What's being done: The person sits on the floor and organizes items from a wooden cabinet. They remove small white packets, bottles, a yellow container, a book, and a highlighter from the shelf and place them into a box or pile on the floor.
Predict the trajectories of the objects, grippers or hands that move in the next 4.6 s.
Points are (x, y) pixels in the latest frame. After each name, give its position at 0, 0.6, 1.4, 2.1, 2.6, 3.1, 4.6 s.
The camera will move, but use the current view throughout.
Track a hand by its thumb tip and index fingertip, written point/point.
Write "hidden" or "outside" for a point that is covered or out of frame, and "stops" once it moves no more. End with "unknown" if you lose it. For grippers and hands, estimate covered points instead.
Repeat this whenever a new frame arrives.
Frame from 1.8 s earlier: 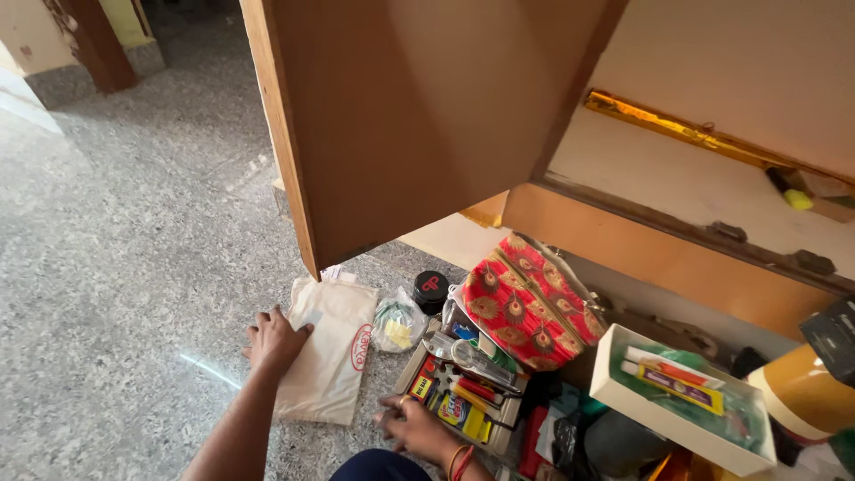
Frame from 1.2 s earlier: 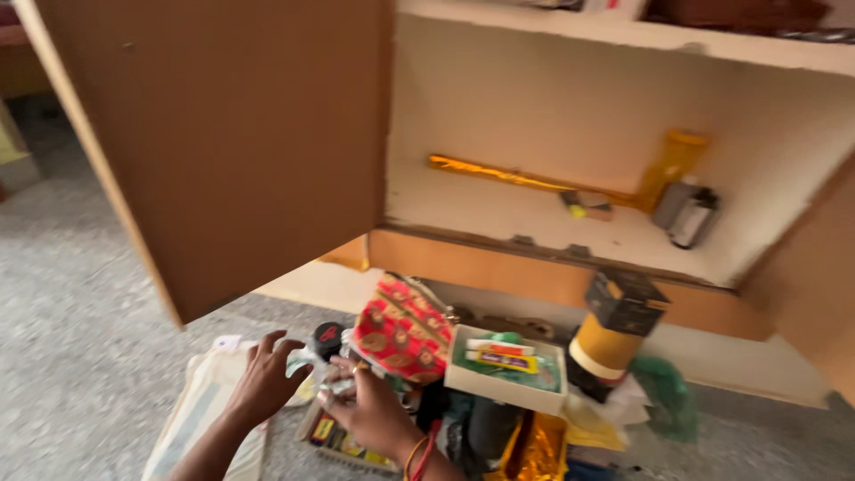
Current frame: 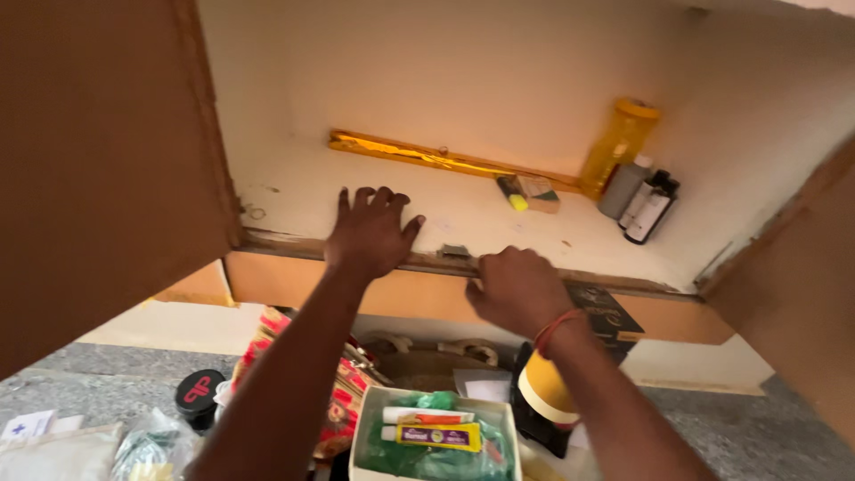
left hand: (418, 221)/(401, 199) (407, 222)/(392, 204) stops
right hand: (471, 286)/(491, 287) (520, 217)/(522, 208) (517, 224)/(517, 212) (446, 224)/(441, 210) (453, 228)/(444, 210) (448, 227)/(439, 219) (435, 216)/(431, 200)

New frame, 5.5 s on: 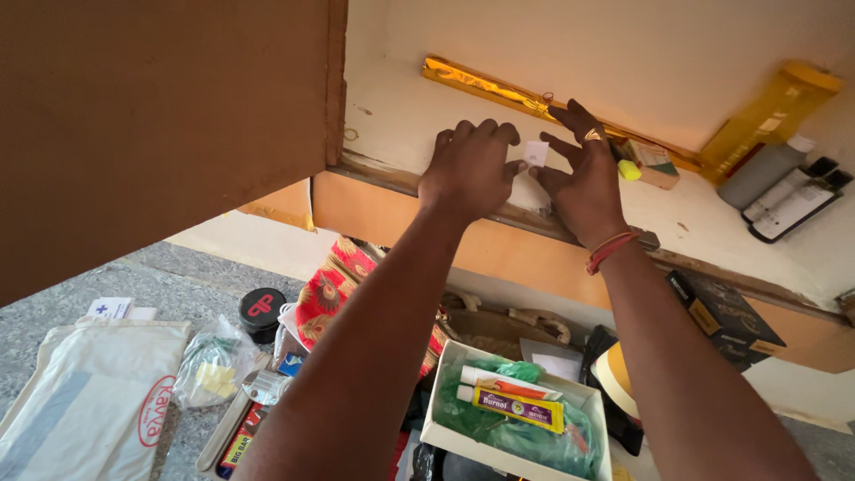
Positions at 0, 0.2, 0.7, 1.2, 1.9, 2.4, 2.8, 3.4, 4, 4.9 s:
small white paper packet: (536, 154) (530, 156) (512, 141) (505, 158) (504, 158) (503, 158) (503, 157) (504, 158) (507, 161) (511, 161)
small white paper packet: hidden hidden hidden hidden hidden hidden (574, 179) (547, 155) stops
left hand: (518, 166)/(513, 142) (518, 162)/(514, 143) (506, 149)/(495, 136) (493, 157)/(502, 148) (491, 160)/(502, 138) (491, 158)/(501, 137) (492, 157)/(501, 140) (492, 156)/(499, 135) (497, 151)/(500, 151) (502, 152)/(495, 150)
right hand: (534, 176)/(561, 105) (527, 178)/(551, 107) (591, 155)/(578, 132) (578, 174)/(570, 152) (551, 191)/(562, 185) (551, 193)/(553, 184) (563, 187)/(561, 180) (560, 161)/(557, 152) (556, 163)/(556, 148) (560, 162)/(562, 156)

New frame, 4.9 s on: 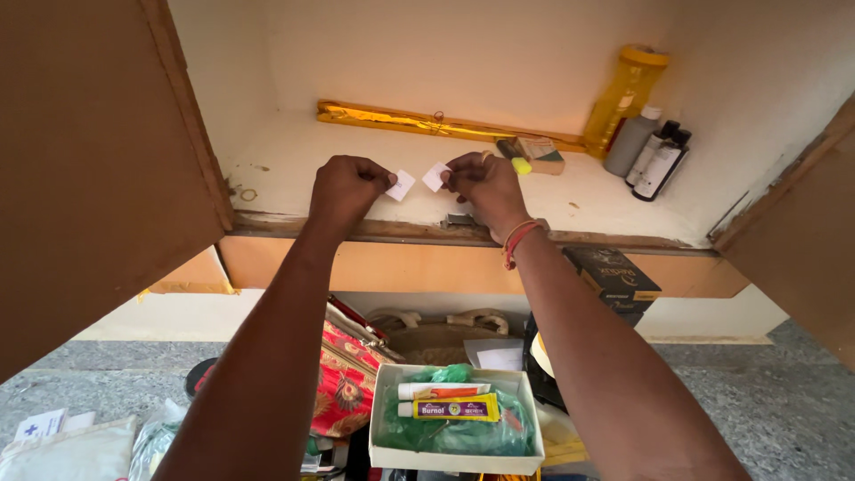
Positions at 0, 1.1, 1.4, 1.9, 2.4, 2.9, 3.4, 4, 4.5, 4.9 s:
small white paper packet: (401, 186) (404, 182) (405, 187) (405, 191) (408, 178) (405, 160) (415, 165) (426, 173) stops
small white paper packet: (436, 176) (419, 188) (420, 186) (419, 183) hidden hidden hidden hidden hidden hidden
left hand: (392, 180)/(387, 179) (398, 175)/(393, 169) (402, 178)/(397, 174) (400, 180)/(401, 177) (393, 172)/(394, 172) (387, 160)/(386, 158) (398, 163)/(399, 160) (407, 174)/(409, 170) (408, 170)/(408, 168) (410, 166)/(409, 162)
right hand: (445, 176)/(448, 170) (426, 193)/(434, 191) (424, 193)/(433, 189) (423, 188)/(432, 191) (439, 173)/(434, 175) (430, 175)/(426, 164) (535, 120)/(551, 100) (623, 89)/(624, 52) (638, 67)/(643, 60) (558, 78)/(563, 75)

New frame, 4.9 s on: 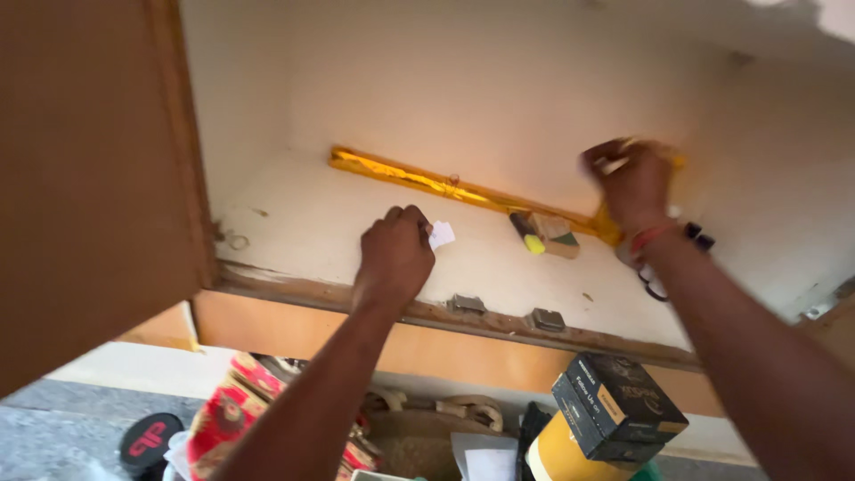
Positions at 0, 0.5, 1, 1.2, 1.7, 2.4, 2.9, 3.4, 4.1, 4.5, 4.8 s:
small white paper packet: (586, 164) (473, 222) (474, 222) (476, 227) (473, 232) (467, 230) (461, 235) stops
left hand: (424, 232)/(423, 227) (421, 228)/(422, 223) (417, 227)/(416, 223) (420, 227)/(418, 222) (423, 223)/(422, 222) (434, 227)/(431, 228) (433, 229)/(432, 229) (425, 223)/(425, 220) (416, 217)/(416, 218) (426, 218)/(425, 218) (427, 219)/(425, 219)
right hand: (587, 161)/(592, 159) (477, 226)/(476, 222) (478, 242)/(476, 232) (475, 243)/(476, 234) (475, 246)/(477, 222) (473, 246)/(468, 238) (472, 238)/(468, 242) (474, 238)/(473, 239) (469, 240)/(472, 236) stops

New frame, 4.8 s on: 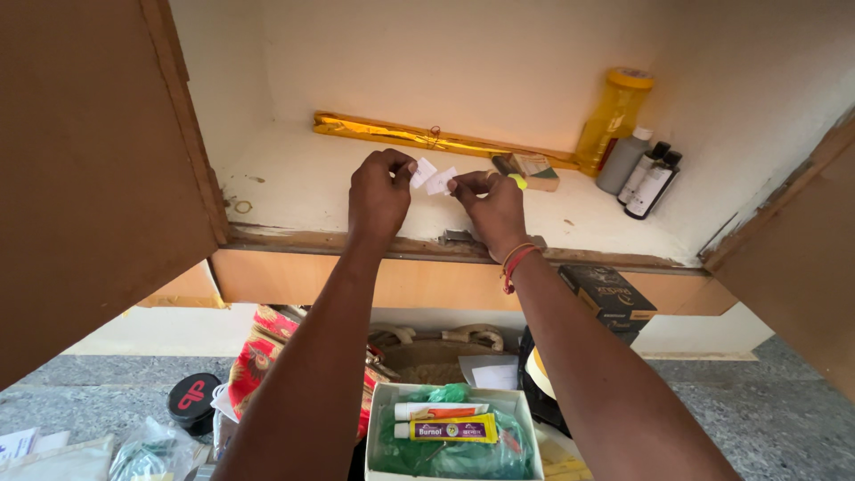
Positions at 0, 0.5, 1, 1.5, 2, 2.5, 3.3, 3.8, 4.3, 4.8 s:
small white paper packet: (422, 172) (431, 180) (436, 189) (433, 179) (430, 176) (432, 177) (439, 188) (439, 194) stops
left hand: (411, 166)/(409, 166) (421, 172)/(418, 173) (426, 183)/(428, 182) (422, 176)/(419, 176) (419, 171)/(415, 170) (423, 171)/(419, 170) (428, 183)/(426, 182) (433, 186)/(432, 183) (432, 190)/(431, 184) (438, 192)/(433, 187)

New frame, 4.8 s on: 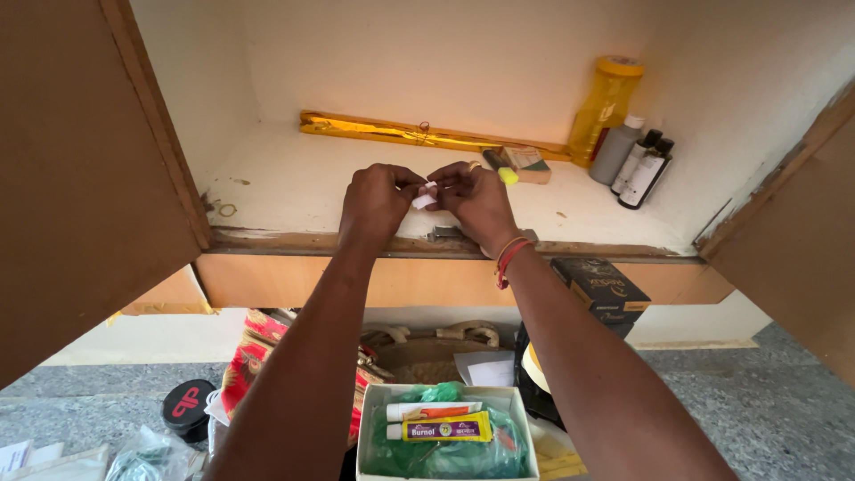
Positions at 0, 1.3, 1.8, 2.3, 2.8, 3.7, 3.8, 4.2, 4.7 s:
small white paper packet: (425, 196) (430, 186) (428, 182) (426, 184) (425, 190) (634, 228) (635, 231) (636, 232) hidden
left hand: (426, 190)/(421, 185) (420, 174)/(416, 171) (423, 189)/(416, 177) (422, 186)/(413, 185) (413, 186)/(399, 182) (411, 192)/(396, 189) stops
right hand: (434, 190)/(430, 183) (437, 187)/(435, 176) (432, 187)/(434, 175) (432, 189)/(432, 176) (427, 192)/(426, 182) (649, 220)/(646, 217) (649, 221)/(643, 219) (642, 197)/(665, 181) (631, 177)/(672, 140)

